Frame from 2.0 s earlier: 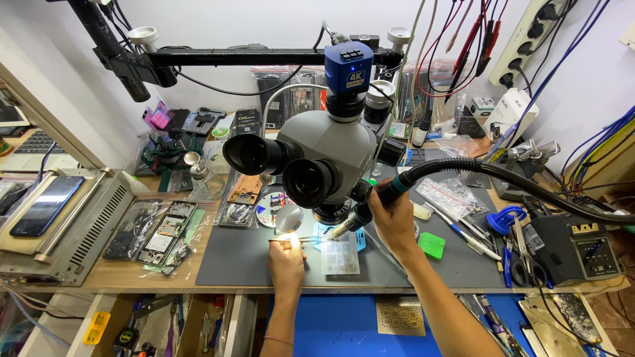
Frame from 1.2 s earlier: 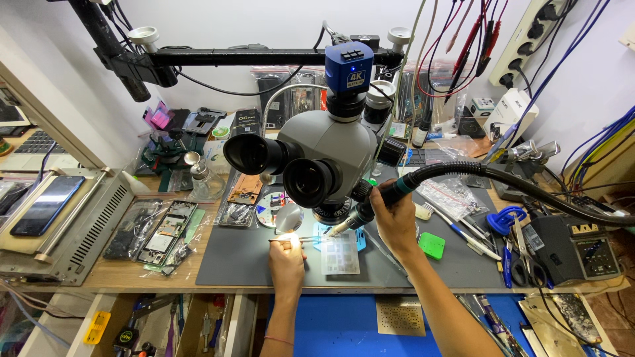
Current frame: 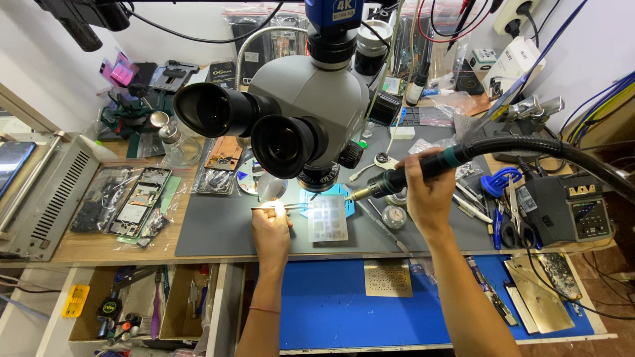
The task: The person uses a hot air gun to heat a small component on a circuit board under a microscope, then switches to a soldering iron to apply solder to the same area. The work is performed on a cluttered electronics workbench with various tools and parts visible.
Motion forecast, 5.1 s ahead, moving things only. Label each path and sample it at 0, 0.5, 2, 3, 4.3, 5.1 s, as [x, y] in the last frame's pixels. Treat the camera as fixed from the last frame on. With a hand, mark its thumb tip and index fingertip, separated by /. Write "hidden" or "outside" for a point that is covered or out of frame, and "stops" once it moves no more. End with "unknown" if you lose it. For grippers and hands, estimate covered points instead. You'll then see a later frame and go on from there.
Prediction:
black and teal hot air gun: [409, 176] [528, 161] [553, 102] [557, 98] stops
metal tweezers: [278, 207] [278, 208] [279, 209] [277, 208] [277, 207] [260, 209]
metal-handled blade tool: [383, 228] [383, 228] [383, 228] [393, 202] [352, 203] [357, 199]
left hand: [284, 211]/[288, 213] [277, 209]/[291, 225] [279, 209]/[288, 214] [284, 209]/[284, 207] [283, 211]/[285, 208] [256, 204]/[262, 209]
right hand: [409, 155]/[418, 155] [544, 140]/[569, 144] [556, 101]/[600, 100] [374, 203]/[384, 199] [344, 199]/[345, 204] [344, 196]/[345, 204]

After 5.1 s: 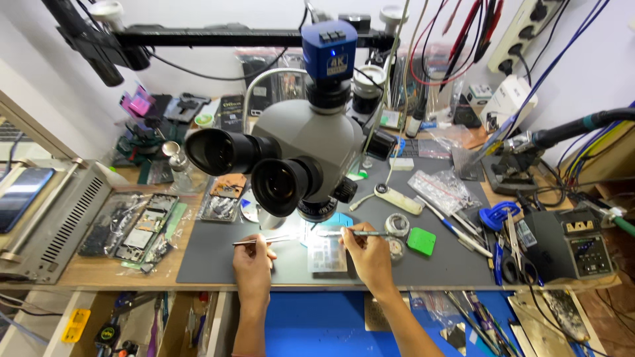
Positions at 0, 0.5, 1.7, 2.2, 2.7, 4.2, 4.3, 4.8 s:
metal tweezers: [262, 241] [261, 243] [276, 233] [280, 232] [280, 234] [282, 239] [280, 236] [281, 234]
left hand: [258, 236]/[264, 241] [256, 239]/[259, 240] [272, 233]/[275, 232] [275, 233]/[280, 234] [277, 234]/[279, 234] [282, 239]/[280, 239] [282, 237]/[280, 236] [279, 237]/[275, 234]

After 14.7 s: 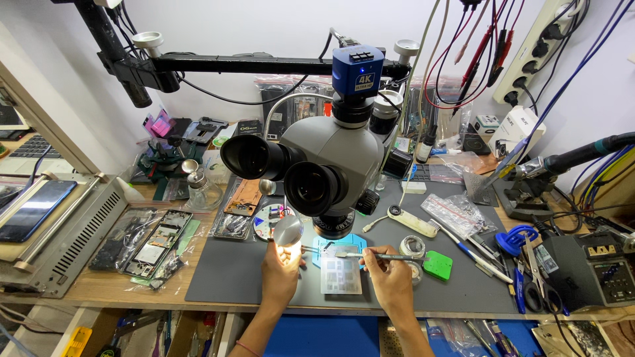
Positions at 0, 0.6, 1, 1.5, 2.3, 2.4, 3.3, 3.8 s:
metal-handled blade tool: [380, 256] [379, 256] [387, 259] [395, 285] [379, 284] stops
right hand: [365, 253]/[365, 255] [366, 252]/[364, 253] [370, 251]/[368, 252] [372, 272]/[372, 270] [362, 276]/[361, 272] stops

